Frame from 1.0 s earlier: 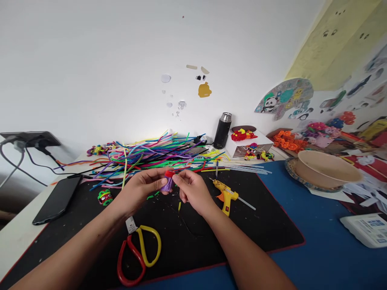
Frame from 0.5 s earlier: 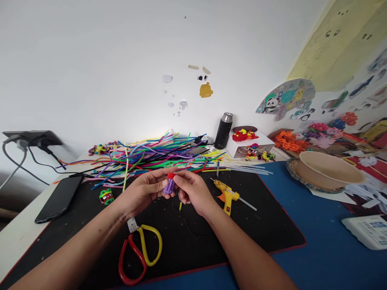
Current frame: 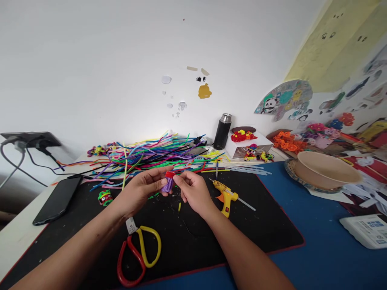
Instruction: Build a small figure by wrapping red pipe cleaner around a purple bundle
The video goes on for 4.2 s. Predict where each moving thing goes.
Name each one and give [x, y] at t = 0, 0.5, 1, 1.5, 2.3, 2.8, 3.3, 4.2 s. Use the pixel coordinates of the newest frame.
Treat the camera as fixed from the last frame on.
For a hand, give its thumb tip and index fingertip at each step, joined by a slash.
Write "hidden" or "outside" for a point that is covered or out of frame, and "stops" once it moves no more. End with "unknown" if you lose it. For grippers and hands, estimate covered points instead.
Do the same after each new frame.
left hand: [170, 181]/[174, 170] [170, 181]/[174, 171] [169, 183]/[177, 172] [175, 184]/[176, 173] [175, 182]/[172, 171] [172, 180]/[171, 172] [172, 179]/[172, 168] [172, 178]/[166, 165]

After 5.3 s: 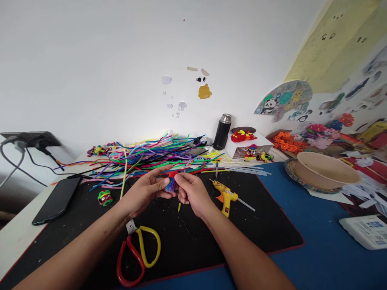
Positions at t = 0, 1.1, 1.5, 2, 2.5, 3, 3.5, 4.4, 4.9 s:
purple bundle wrapped with red pipe cleaner: [171, 183] [176, 177] [171, 182] [166, 189] [168, 186] [169, 180] [169, 179] [169, 182] [170, 185]
left hand: [173, 180]/[174, 168] [160, 165]/[151, 185] [163, 172]/[167, 172] [170, 178]/[165, 181] [170, 179]/[170, 176] [171, 186]/[171, 177] [169, 185]/[170, 177] [171, 181]/[171, 175] [172, 184]/[177, 181]
right hand: [175, 175]/[174, 182] [180, 170]/[179, 176] [175, 175]/[175, 180] [168, 181]/[167, 185] [171, 178]/[170, 181] [169, 180]/[170, 184] [172, 179]/[171, 187] [173, 175]/[175, 186] [171, 176]/[177, 184]

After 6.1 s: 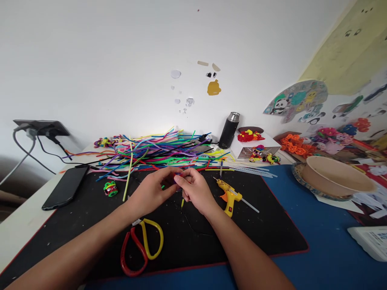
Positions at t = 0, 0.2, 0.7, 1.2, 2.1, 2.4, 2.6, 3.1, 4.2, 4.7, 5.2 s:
purple bundle wrapped with red pipe cleaner: [178, 177] [174, 176] [174, 177] [174, 178] [176, 180] [175, 181] [173, 182] [172, 177] [173, 178] [172, 180] [161, 164]
left hand: [180, 184]/[183, 174] [179, 183]/[181, 174] [178, 181]/[178, 173] [180, 180]/[178, 172] [178, 180]/[181, 169] [179, 177]/[183, 174] [178, 176]/[181, 175] [175, 171]/[178, 166] [174, 173]/[179, 170] [175, 175]/[180, 172] [161, 160]/[163, 156]
right hand: [175, 176]/[181, 178] [175, 175]/[180, 179] [178, 173]/[181, 181] [178, 172]/[182, 181] [179, 171]/[185, 181] [177, 172]/[183, 183] [175, 173]/[182, 183] [183, 168]/[185, 179] [176, 168]/[181, 178] [175, 170]/[181, 179] [216, 179]/[223, 190]

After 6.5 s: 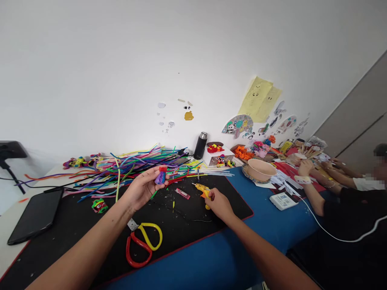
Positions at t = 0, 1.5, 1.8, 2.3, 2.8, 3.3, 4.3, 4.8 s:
purple bundle wrapped with red pipe cleaner: [161, 176] [178, 190] [179, 193] [176, 193] [175, 191] [160, 168] [163, 170] [163, 170]
yellow hot glue gun: [206, 193] [174, 174] [176, 172] [174, 167] [184, 171] [185, 173] [182, 176] [181, 177]
left hand: [164, 173]/[164, 170] [184, 183]/[184, 181] [185, 185]/[187, 183] [179, 190]/[183, 188] [179, 188]/[182, 185] [160, 164]/[160, 162] [163, 166]/[162, 162] [164, 166]/[162, 162]
right hand: [207, 200]/[211, 199] [179, 185]/[177, 186] [178, 180]/[174, 182] [176, 169]/[172, 177] [182, 171]/[175, 178] [185, 169]/[176, 180] [181, 173]/[176, 188] [181, 173]/[178, 189]

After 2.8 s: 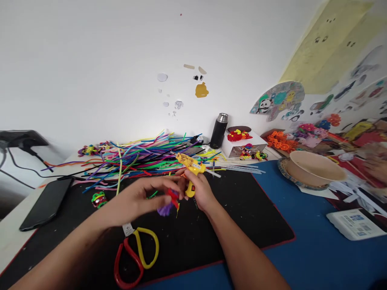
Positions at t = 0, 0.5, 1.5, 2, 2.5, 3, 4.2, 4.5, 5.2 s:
purple bundle wrapped with red pipe cleaner: [169, 203] [154, 166] [157, 169] [158, 169] [157, 169] [156, 168] [135, 152] [136, 154] [158, 174]
yellow hot glue gun: [192, 168] [191, 171] [186, 177] [186, 177] [186, 176] [187, 175] [186, 175] [194, 171] [217, 184]
left hand: [175, 198]/[182, 193] [152, 161]/[156, 156] [156, 164]/[158, 157] [157, 165]/[158, 157] [156, 165]/[157, 157] [155, 165]/[156, 157] [134, 150]/[134, 143] [133, 152]/[138, 145] [157, 170]/[163, 162]
right hand: [185, 170]/[178, 177] [187, 169]/[177, 181] [179, 177]/[176, 195] [179, 177]/[177, 196] [180, 177]/[178, 196] [180, 176]/[179, 195] [178, 175]/[174, 189] [191, 169]/[181, 181] [213, 177]/[206, 190]

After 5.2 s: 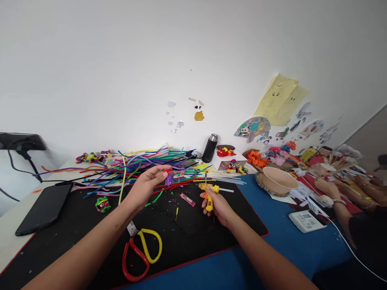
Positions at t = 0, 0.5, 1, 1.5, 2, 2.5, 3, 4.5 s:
purple bundle wrapped with red pipe cleaner: [169, 177] [169, 178] [169, 181] [167, 180] [170, 181] [171, 182] [173, 182] [174, 185]
left hand: [170, 173]/[171, 168] [171, 173]/[171, 168] [173, 178]/[172, 173] [171, 175]/[168, 173] [173, 177]/[170, 174] [173, 178]/[172, 174] [173, 178]/[173, 174] [173, 179]/[176, 176]
right hand: [207, 184]/[201, 196] [206, 209]/[214, 221] [179, 180]/[180, 186] [172, 175]/[173, 180] [174, 176]/[176, 183] [176, 177]/[177, 184] [178, 175]/[179, 182] [178, 178]/[178, 190]

